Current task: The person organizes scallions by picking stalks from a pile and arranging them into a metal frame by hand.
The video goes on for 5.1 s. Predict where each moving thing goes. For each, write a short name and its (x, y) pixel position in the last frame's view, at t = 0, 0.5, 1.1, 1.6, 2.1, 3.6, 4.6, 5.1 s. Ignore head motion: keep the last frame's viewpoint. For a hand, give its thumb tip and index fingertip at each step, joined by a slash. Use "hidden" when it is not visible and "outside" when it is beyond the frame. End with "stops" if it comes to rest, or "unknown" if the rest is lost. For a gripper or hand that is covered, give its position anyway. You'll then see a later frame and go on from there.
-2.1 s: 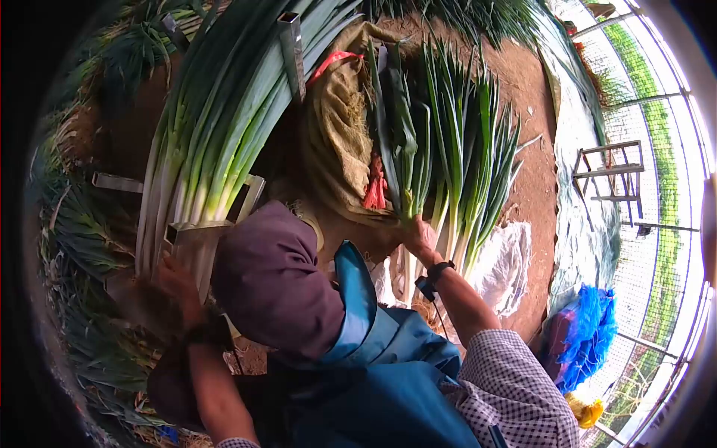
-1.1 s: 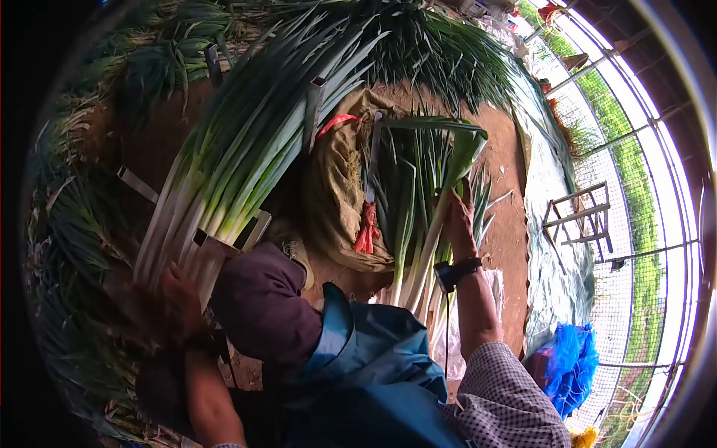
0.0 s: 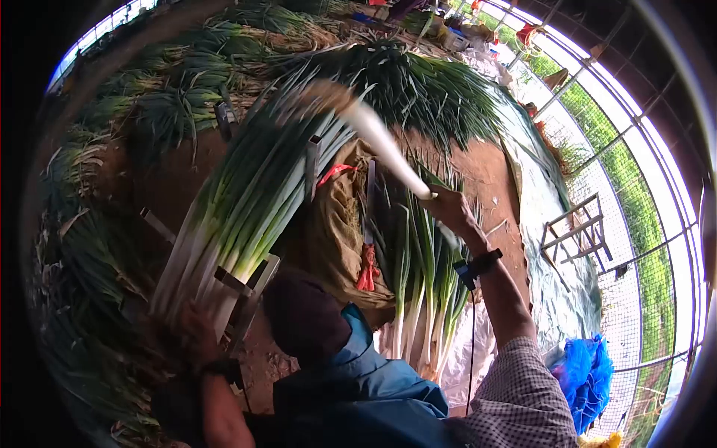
long scallion with bent leaves: (425, 193) (462, 159) outside (187, 217) (178, 254) (181, 224) (181, 224) hidden
left hand: (193, 302)/(194, 306) (190, 303)/(191, 307) (191, 303)/(193, 307) (192, 305)/(191, 307) (191, 308)/(188, 308) (181, 303)/(181, 310) (192, 294)/(187, 293) (191, 290)/(189, 292)
right hand: (424, 203)/(426, 192) (476, 144)/(471, 145) outside (222, 200)/(209, 196) (214, 238)/(203, 238) (214, 207)/(221, 201) (245, 192)/(251, 192) (375, 184)/(376, 182)

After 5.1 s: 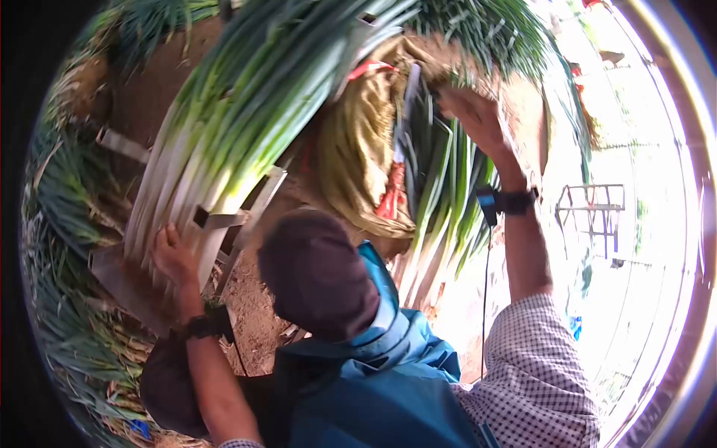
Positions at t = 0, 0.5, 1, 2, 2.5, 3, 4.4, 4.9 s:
thick scallion with curved white stem: hidden (420, 221) (491, 186) hidden (169, 103) (151, 114) (162, 132) (162, 132)
right hand: (445, 100)/(444, 97) (409, 235)/(420, 234) (496, 186)/(487, 179) unknown

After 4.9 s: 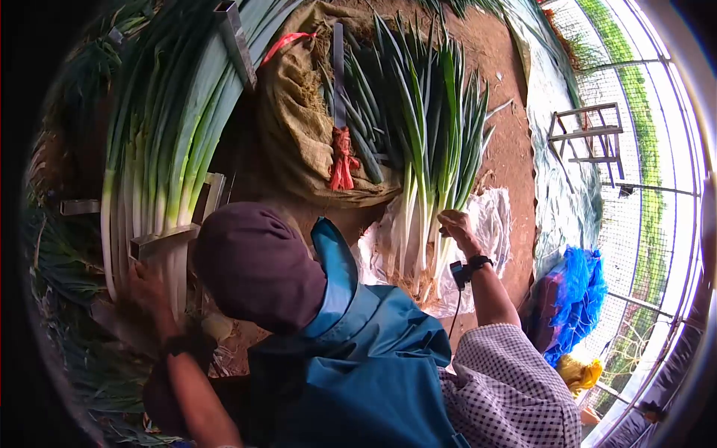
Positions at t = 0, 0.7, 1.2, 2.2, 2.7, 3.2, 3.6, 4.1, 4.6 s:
slender scallion: (453, 208) (465, 115) hidden (106, 175) (105, 208) stops
left hand: (137, 262)/(133, 260) (157, 263)/(146, 257) (140, 270)/(133, 265) stops
right hand: (439, 215)/(439, 215) (465, 109)/(458, 115) unknown

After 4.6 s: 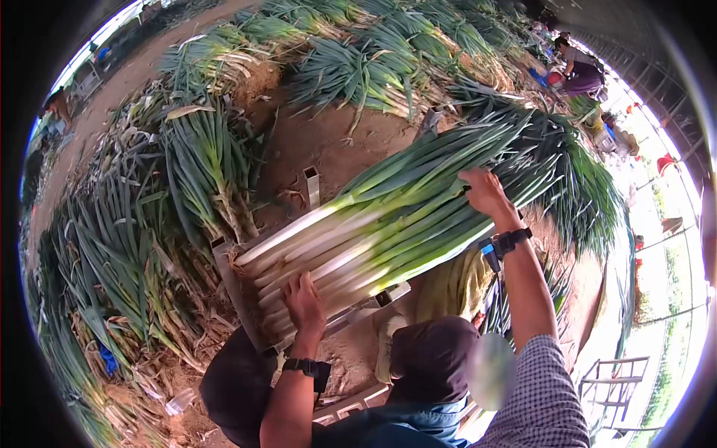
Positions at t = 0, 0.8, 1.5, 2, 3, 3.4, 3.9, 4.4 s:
torn green leaf piece: hidden (443, 184) (458, 174) (423, 171) (395, 24) hidden hidden hidden
right hand: (471, 184)/(463, 175) (436, 187)/(454, 173) (465, 163)/(469, 177) (391, 206)/(394, 206) (521, 117)/(515, 106) (466, 192)/(460, 183) (466, 192)/(461, 178) (472, 190)/(468, 185)

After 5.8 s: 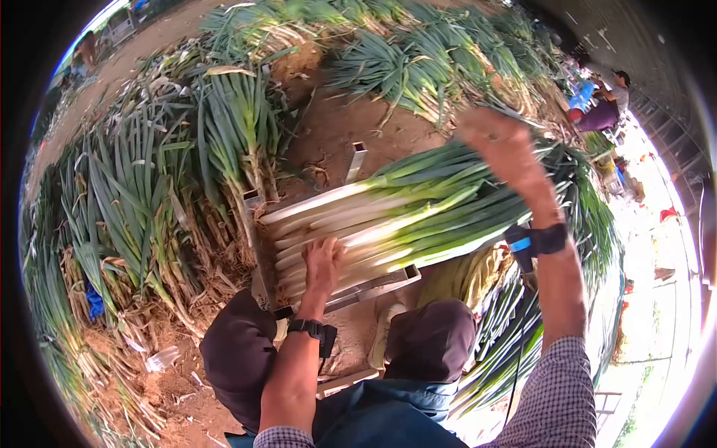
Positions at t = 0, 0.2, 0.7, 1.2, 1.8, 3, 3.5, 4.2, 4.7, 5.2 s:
small bunch of scallions: hidden hidden hidden hidden hidden hidden (495, 372) (491, 388) (502, 407) (556, 420)
left hand: (341, 250)/(337, 240) (343, 250)/(338, 242) (362, 244)/(361, 234) (363, 246)/(363, 236) (362, 249)/(363, 238) (352, 236)/(348, 231) (350, 232)/(344, 228) (330, 238)/(328, 225) (344, 232)/(337, 225) (354, 241)/(350, 234)
right hand: (467, 135)/(462, 120) (426, 209)/(427, 201) (425, 223)/(426, 216) (422, 201)/(419, 192) (400, 218)/(398, 214) (392, 225)/(393, 214) (537, 378)/(532, 380) (471, 393)/(469, 389) (488, 415)/(493, 412) (547, 420)/(547, 416)

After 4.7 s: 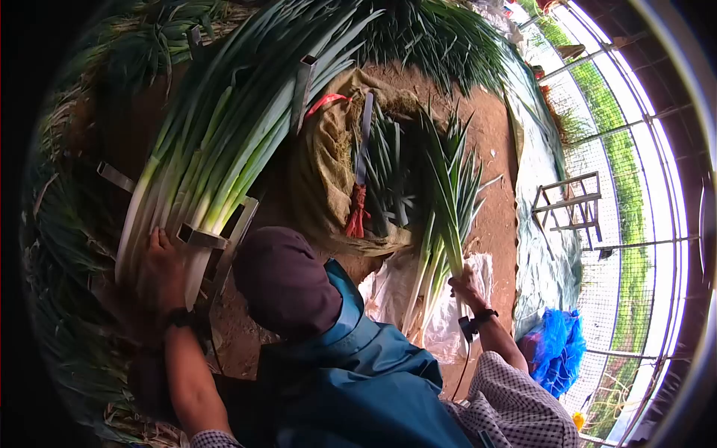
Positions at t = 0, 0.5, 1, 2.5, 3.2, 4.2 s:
small bunch of scallions: (457, 267) (526, 265) outside (164, 168) (165, 172) (160, 179)
right hand: (451, 280)/(455, 273) (517, 265)/(514, 258) outside (161, 176)/(152, 174) (169, 178)/(154, 178) (158, 188)/(149, 184)

